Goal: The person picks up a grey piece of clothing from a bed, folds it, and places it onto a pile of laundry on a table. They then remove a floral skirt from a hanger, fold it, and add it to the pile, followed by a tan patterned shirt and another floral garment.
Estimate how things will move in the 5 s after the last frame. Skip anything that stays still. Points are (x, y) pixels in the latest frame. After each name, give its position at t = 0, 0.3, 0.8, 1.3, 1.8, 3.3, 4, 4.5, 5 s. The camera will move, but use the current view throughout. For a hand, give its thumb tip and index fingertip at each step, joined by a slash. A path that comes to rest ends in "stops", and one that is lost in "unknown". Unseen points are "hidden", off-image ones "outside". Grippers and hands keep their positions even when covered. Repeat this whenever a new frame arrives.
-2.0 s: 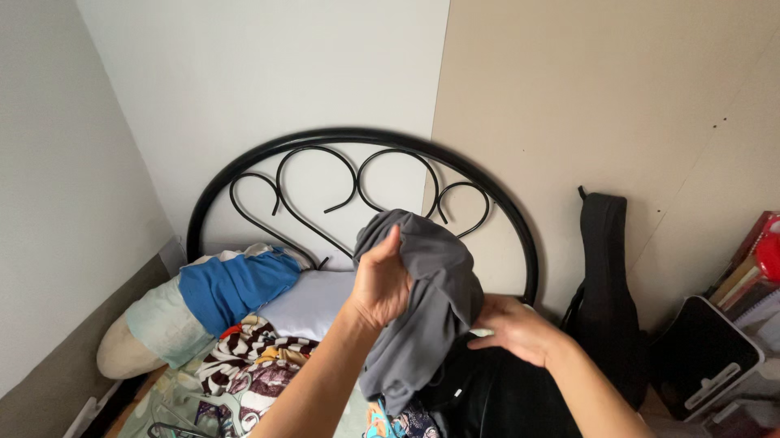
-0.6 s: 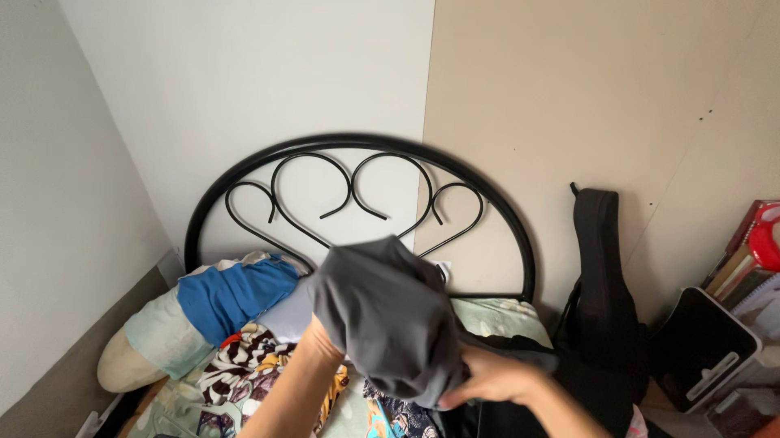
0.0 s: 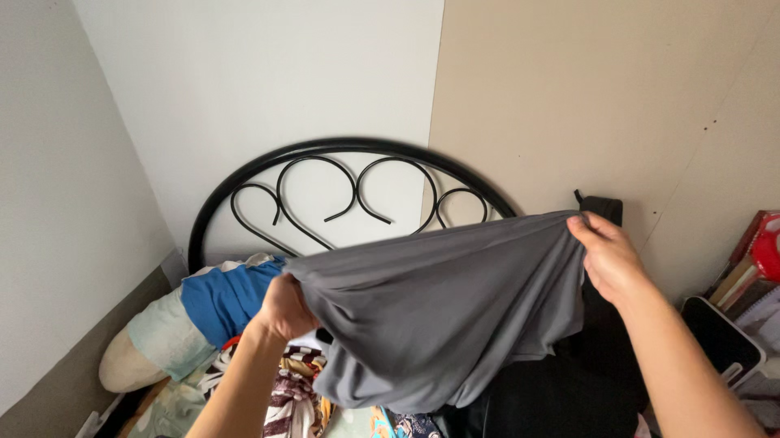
grey garment: (445, 310) (463, 302) (518, 289) (488, 311) (464, 314) (443, 286) (451, 305) (439, 300) (435, 293)
left hand: (303, 265)/(337, 264) (338, 278)/(366, 281) (419, 318)/(439, 331) (325, 203)/(341, 201) (376, 203)/(378, 208) (312, 286)/(337, 274) (295, 274)/(312, 273) (316, 272)/(312, 272) (254, 228)/(253, 218)
right hand: (572, 217)/(560, 219) (581, 208)/(569, 212) (576, 176)/(562, 184) (588, 270)/(591, 262) (559, 238)/(547, 246) (562, 205)/(541, 214) (626, 193)/(602, 195) (597, 220)/(586, 215) (613, 234)/(621, 209)

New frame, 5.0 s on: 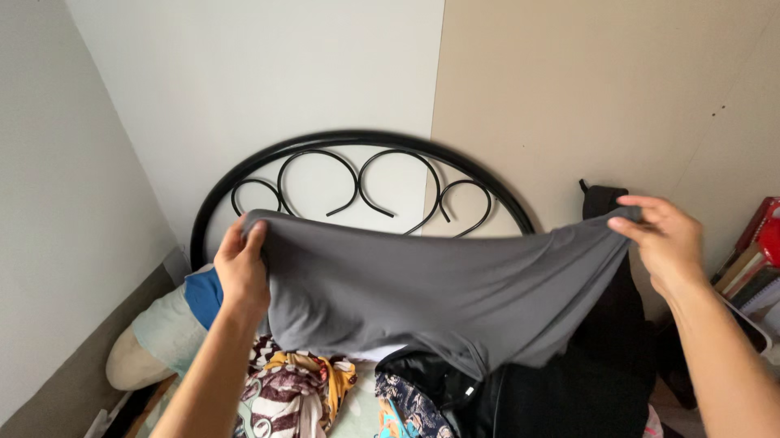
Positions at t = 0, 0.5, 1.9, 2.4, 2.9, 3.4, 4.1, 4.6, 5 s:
grey garment: (439, 286) (463, 356) (458, 299) (484, 339) (517, 358) (510, 361) (468, 319) (479, 284) (501, 283)
left hand: (258, 224)/(257, 214) (304, 203)/(316, 181) (405, 261)/(389, 250) (403, 277)/(397, 274) (482, 435)/(455, 396) (459, 278)/(469, 278) (465, 232)/(441, 200) (361, 167)/(355, 176) (390, 191)/(388, 185)
right hand: (615, 225)/(622, 201) (562, 127)/(572, 104) (533, 251)/(527, 246) (550, 234)/(547, 244) (532, 243)/(517, 263) (532, 263)/(527, 253) (499, 242)/(492, 230) (568, 269)/(564, 248) (614, 226)/(597, 220)

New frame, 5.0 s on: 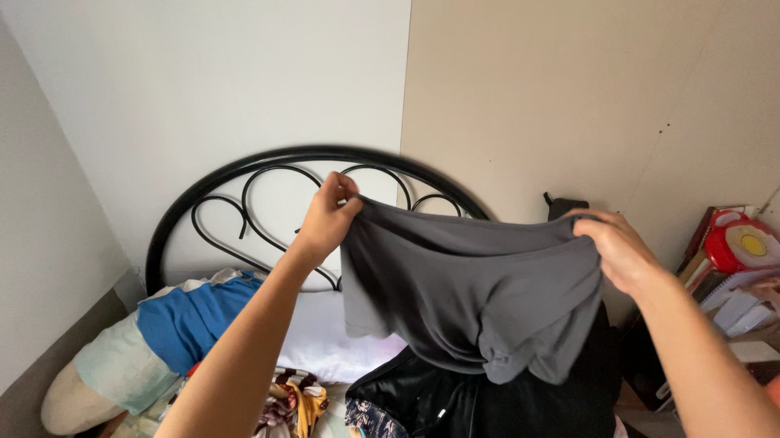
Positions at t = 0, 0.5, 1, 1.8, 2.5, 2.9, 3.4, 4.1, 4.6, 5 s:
grey garment: (469, 290) (538, 334) (480, 351) (472, 325) (456, 294) (425, 255) (357, 192) (412, 167) (463, 392) (424, 351)
left hand: (358, 201)/(356, 196) (395, 294)/(395, 297) (400, 289)/(406, 301) (462, 258)/(454, 261) (456, 199)/(456, 206) (362, 183)/(358, 189) (267, 107)/(262, 88) (331, 98)/(332, 81) (396, 428)/(411, 403) (402, 349)/(427, 325)
right hand: (572, 230)/(557, 225) (641, 213)/(621, 218) (552, 252)/(545, 264) (475, 268)/(467, 233) (467, 332)/(486, 325) (514, 197)/(525, 193) (488, 127)/(488, 130) (561, 91)/(552, 89) (576, 329)/(569, 330) (444, 271)/(403, 297)

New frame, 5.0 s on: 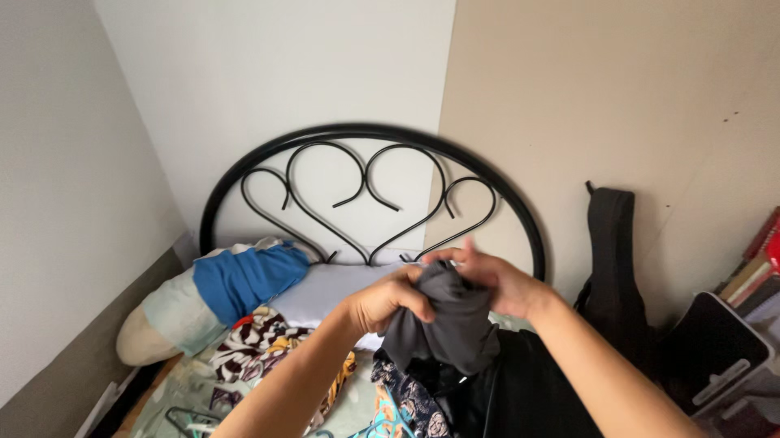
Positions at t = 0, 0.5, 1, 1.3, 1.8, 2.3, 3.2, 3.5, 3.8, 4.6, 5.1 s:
grey garment: (448, 319) (420, 304) (438, 359) (449, 355) (466, 227) (455, 335) (455, 390) (458, 387) (467, 393) (423, 348) (120, 437)
left hand: (427, 315)/(452, 296) (385, 255)/(411, 259) (383, 289)/(415, 301) (422, 297)/(429, 312) (429, 237)/(432, 225) (411, 316)/(433, 331) outside/(437, 431) (423, 430)/(420, 429) (404, 351)/(414, 355) (378, 372)/(374, 388) outside/(87, 433)
right hand: (471, 245)/(430, 269) (457, 283)/(444, 295) (475, 314)/(456, 316) (478, 316)/(469, 298) (513, 211)/(500, 204) (497, 292)/(478, 305) outside/(501, 432) outside (511, 385)/(510, 380) (430, 332)/(428, 336) (181, 427)/(183, 406)

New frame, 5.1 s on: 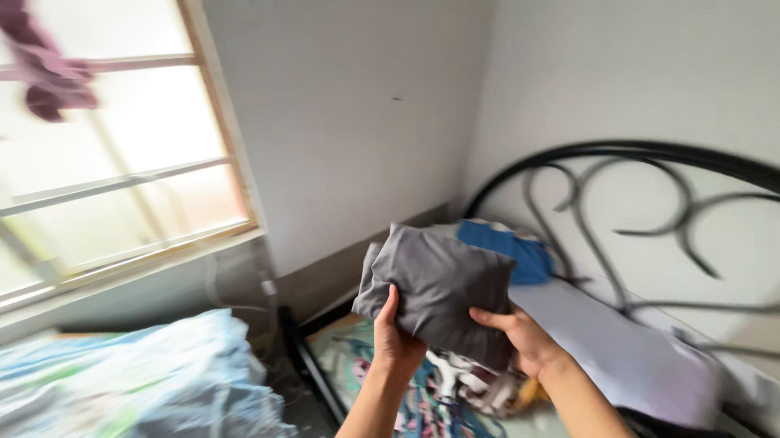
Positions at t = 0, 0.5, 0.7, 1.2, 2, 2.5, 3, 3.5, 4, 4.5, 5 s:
grey garment: (436, 292) (191, 345) (123, 367) outside outside outside outside hidden hidden hidden hidden
left hand: (391, 283)/(417, 277) (88, 318)/(164, 306) outside/(83, 324) outside outside outside outside outside (184, 302)/(200, 248) (497, 391)/(535, 352) (584, 422)/(620, 411)
right hand: (476, 312)/(468, 301) (240, 282)/(213, 299) (152, 335)/(163, 354) outside outside outside outside outside (241, 274)/(264, 255) (531, 419)/(535, 411) outside

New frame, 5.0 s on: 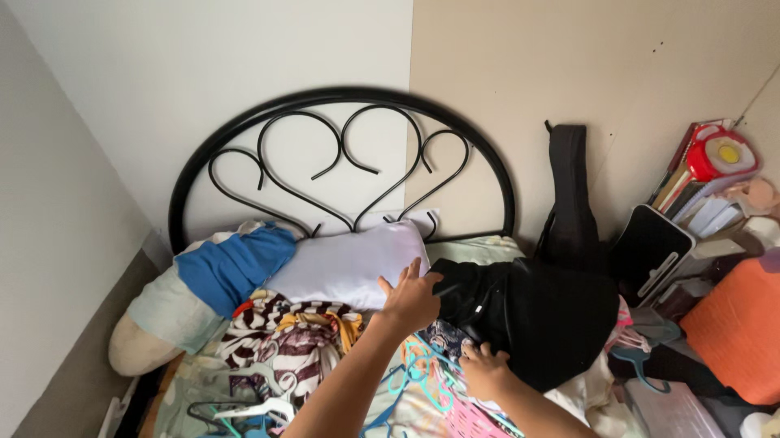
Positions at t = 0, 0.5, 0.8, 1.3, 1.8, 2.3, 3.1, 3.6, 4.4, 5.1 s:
navy floral skirt with black lining: (524, 314) (477, 279) (512, 227) (520, 265) (525, 255) (508, 275) (505, 301) (440, 284) (463, 247) (487, 255)
light blue plastic hanger: (439, 359) (457, 272) (495, 172) (545, 199) (539, 154) (485, 189) (474, 151) (353, 338) hidden hidden
left hand: (428, 307)/(436, 280) (417, 293)/(412, 262) (453, 199)/(420, 178) (426, 189)/(434, 170) (471, 202)/(474, 175) (516, 261)/(481, 227) (480, 311)/(460, 275) (408, 247)/(405, 188) (399, 219)/(413, 219) (446, 246)/(411, 213)
right hand: (469, 390)/(465, 368) (505, 278)/(501, 276) (558, 181)/(562, 187) (589, 209)/(584, 216) (578, 186)/(571, 190) (530, 211)/(522, 217) (500, 175)/(492, 185) (417, 202)/(391, 210) (493, 121)/(470, 132) (505, 184)/(488, 193)

